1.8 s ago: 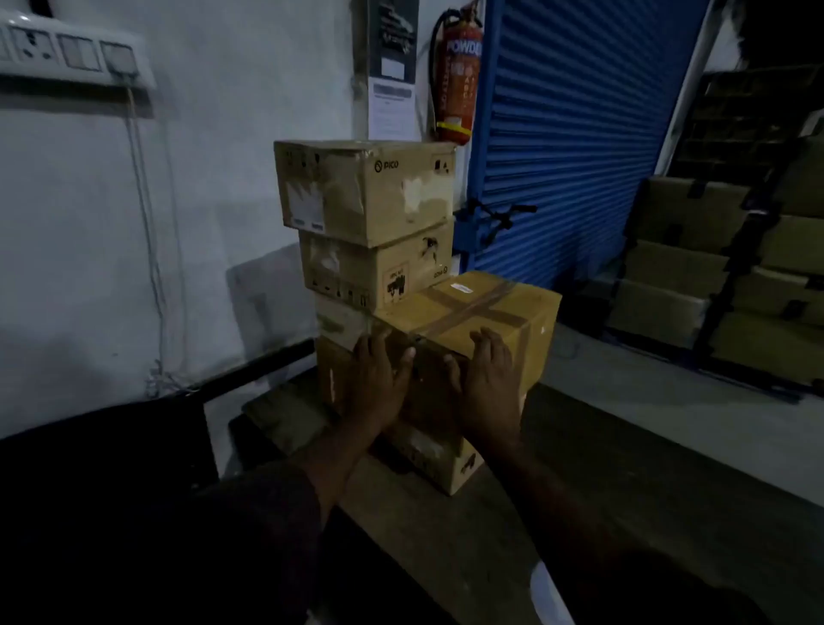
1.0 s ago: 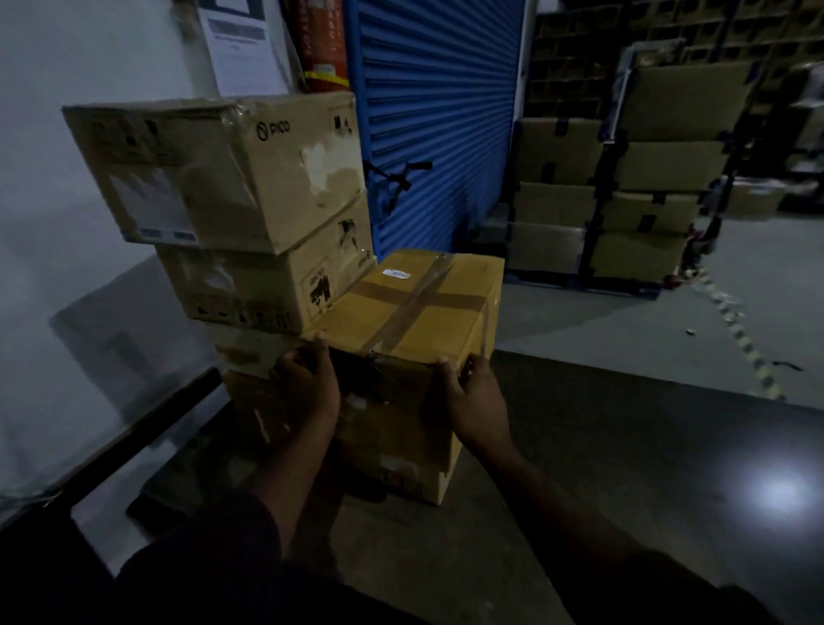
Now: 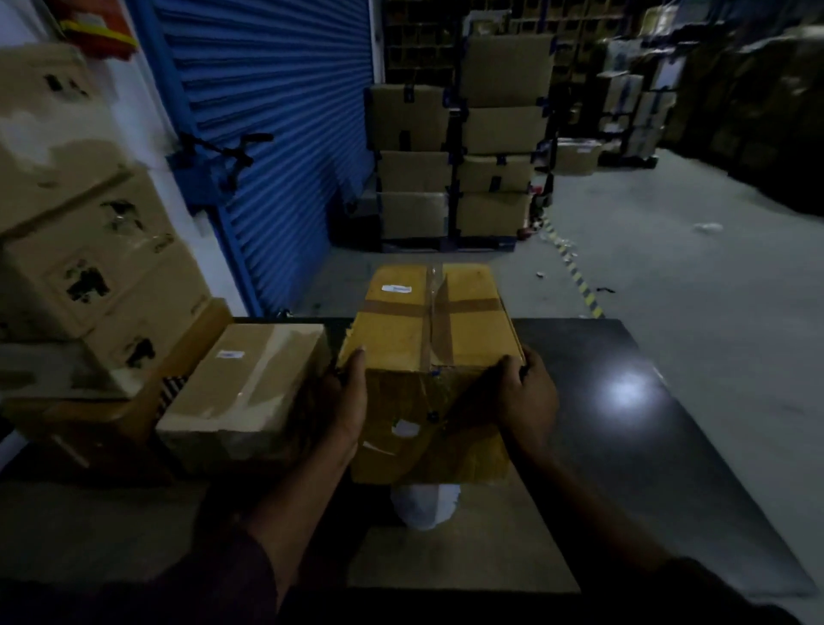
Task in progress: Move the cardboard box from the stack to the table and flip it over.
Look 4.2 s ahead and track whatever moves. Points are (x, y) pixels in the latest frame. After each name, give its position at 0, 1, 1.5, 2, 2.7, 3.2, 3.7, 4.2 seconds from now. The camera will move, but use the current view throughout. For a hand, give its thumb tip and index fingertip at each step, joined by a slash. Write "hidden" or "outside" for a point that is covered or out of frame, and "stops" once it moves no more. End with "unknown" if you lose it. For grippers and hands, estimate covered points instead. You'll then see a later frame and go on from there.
yellow-brown taped cardboard box: (430, 367) (486, 383) (493, 395) (498, 400) (545, 432) stops
small white barcode label: (397, 289) (503, 316) (515, 314) (509, 309) (491, 347) stops
left hand: (358, 348)/(347, 358) (473, 399)/(408, 372) (440, 360)/(404, 315) (448, 339)/(421, 324) (492, 390)/(477, 402) (488, 365)/(453, 361) stops
right hand: (511, 352)/(516, 342) (484, 424)/(477, 421) (513, 389)/(530, 379) (537, 373)/(549, 368) (505, 365)/(506, 362) (503, 353)/(503, 347) stops

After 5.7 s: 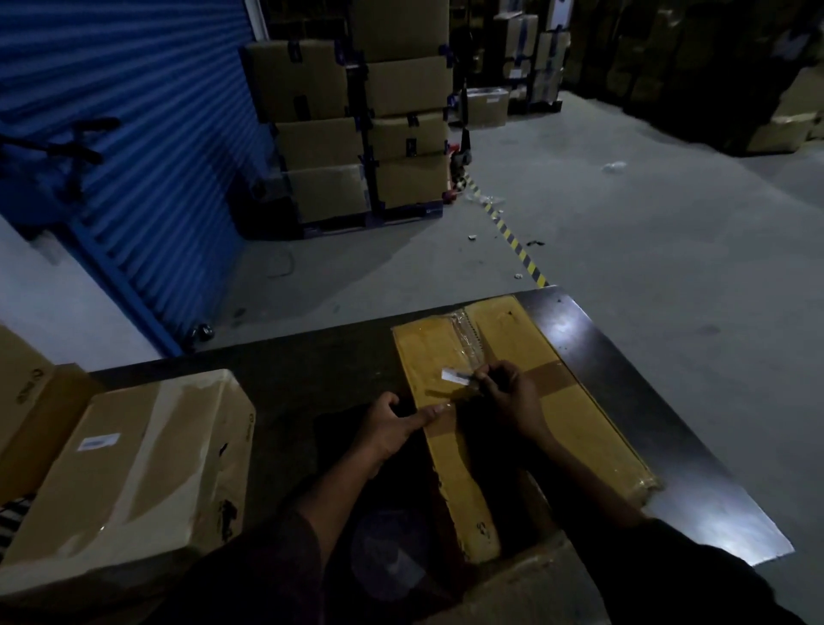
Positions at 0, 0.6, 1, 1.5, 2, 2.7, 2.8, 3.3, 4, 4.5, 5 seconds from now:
small white barcode label: (456, 378) (509, 377) (622, 409) outside outside outside outside hidden hidden hidden hidden
left hand: (440, 404)/(399, 394) (483, 411)/(463, 392) (588, 436)/(577, 423) outside outside outside outside outside outside/(808, 573) (463, 427)/(442, 400) (430, 389)/(400, 370)
right hand: (481, 378)/(478, 377) (522, 382)/(527, 372) (651, 425)/(637, 427) outside outside outside outside outside (747, 518)/(745, 509) (475, 423)/(474, 409) (434, 407)/(436, 373)

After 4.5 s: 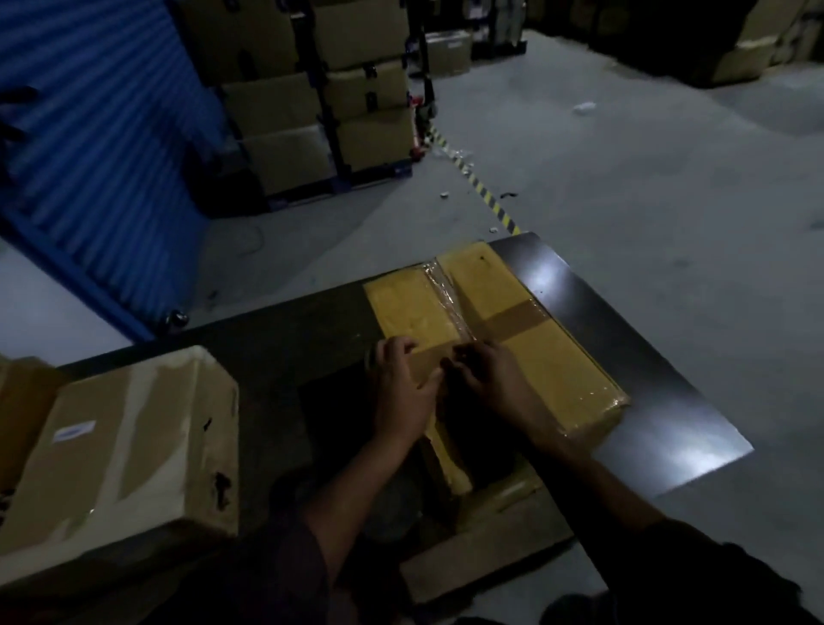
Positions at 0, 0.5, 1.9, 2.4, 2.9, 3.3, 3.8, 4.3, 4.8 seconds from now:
left hand: (442, 370)/(419, 347) (407, 339)/(376, 325) (401, 330)/(376, 321) (400, 328)/(374, 318) (399, 328)/(374, 319) (401, 327)/(375, 317) (400, 329)/(375, 319) (402, 328)/(376, 308) (398, 329)/(378, 307)
right hand: (453, 365)/(452, 353) (412, 356)/(412, 323) (420, 338)/(418, 306) (417, 337)/(415, 310) (420, 333)/(421, 318) (415, 344)/(414, 324) (415, 338)/(415, 320) (412, 340)/(411, 323) (417, 346)/(412, 312)

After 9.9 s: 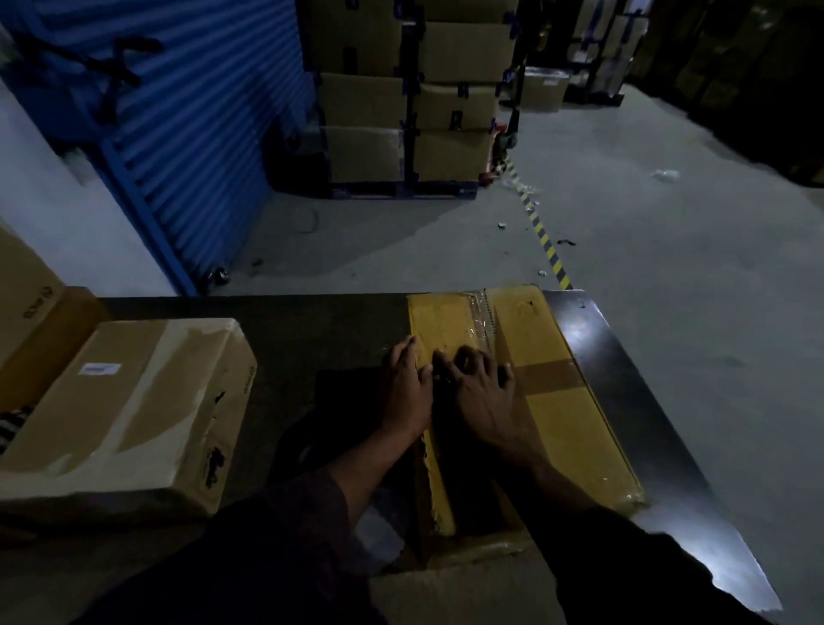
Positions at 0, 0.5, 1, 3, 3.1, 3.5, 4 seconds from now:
yellow-brown taped cardboard box: (514, 416) (514, 416) (514, 416) (519, 438) (522, 433) (580, 426) (630, 368)
left hand: (427, 361)/(413, 333) (425, 378)/(413, 348) (426, 382)/(412, 353) (429, 376)/(409, 359) (436, 368)/(418, 356) (473, 369)/(453, 372) (545, 373)/(512, 349)
right hand: (434, 387)/(441, 345) (443, 396)/(448, 364) (442, 390)/(450, 358) unknown

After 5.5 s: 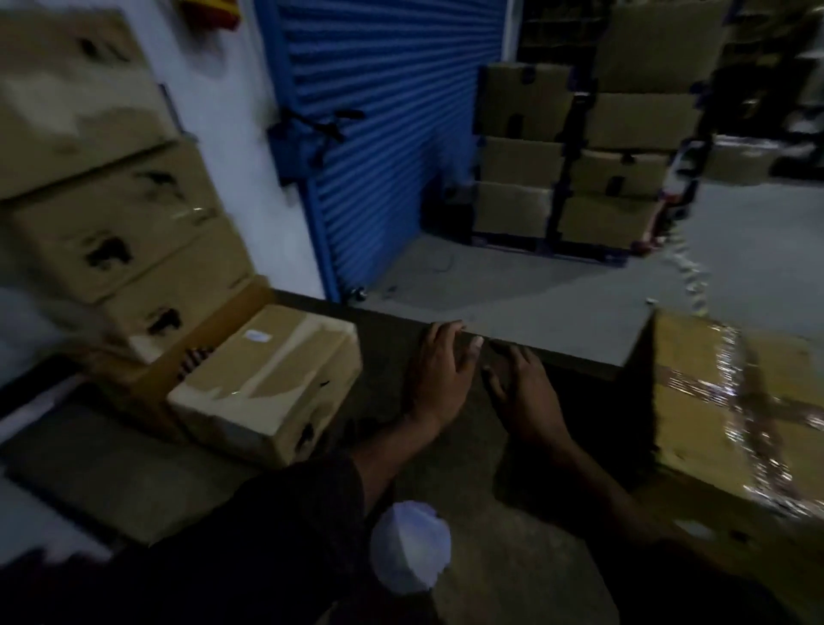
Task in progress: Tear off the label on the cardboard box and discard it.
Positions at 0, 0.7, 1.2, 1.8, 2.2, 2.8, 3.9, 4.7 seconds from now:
beige cardboard box with pale tape: (270, 381) (258, 371) (289, 379) (422, 422) (492, 474) stops
left hand: (474, 337)/(463, 325) (226, 360)/(212, 350) (244, 384)/(223, 373) (372, 420)/(361, 401) (431, 455)/(414, 435) (442, 437)/(429, 408) (445, 439)/(438, 387) (438, 435)/(437, 386)
right hand: (484, 371)/(494, 342) (260, 375)/(281, 349) (288, 398)/(331, 376) (421, 450)/(470, 446) (505, 502)/(533, 496) (467, 420)/(473, 418) (464, 430)/(476, 426) (473, 412)/(476, 417)

